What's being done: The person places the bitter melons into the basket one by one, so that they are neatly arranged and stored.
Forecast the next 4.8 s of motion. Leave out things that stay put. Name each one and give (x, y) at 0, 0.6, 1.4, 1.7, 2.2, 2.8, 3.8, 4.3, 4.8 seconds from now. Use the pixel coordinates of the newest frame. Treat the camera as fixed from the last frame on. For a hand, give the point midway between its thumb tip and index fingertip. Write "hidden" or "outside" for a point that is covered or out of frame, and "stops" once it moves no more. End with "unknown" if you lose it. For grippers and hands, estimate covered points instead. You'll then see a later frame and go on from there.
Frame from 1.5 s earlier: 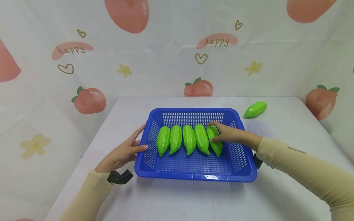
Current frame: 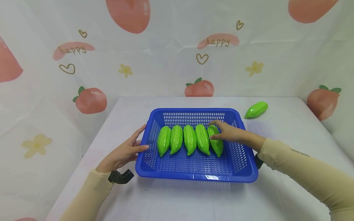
green bitter melon: (257, 110) (257, 110) (257, 110) (257, 110) (257, 110) (256, 110) (254, 110) (254, 104) (256, 100)
right hand: (208, 132) (210, 119) (242, 94) (259, 88) (269, 94) (265, 103) (260, 104) (258, 97) (262, 94)

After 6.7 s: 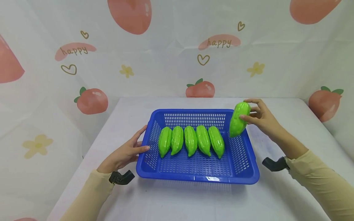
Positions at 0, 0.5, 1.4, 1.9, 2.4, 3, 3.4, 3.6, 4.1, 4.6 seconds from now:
green bitter melon: (240, 119) (236, 123) (230, 132) (228, 135) (226, 139) stops
right hand: (242, 109) (238, 113) (229, 124) (226, 127) (226, 129) (228, 131) (228, 135) (228, 135) (228, 134) (228, 130)

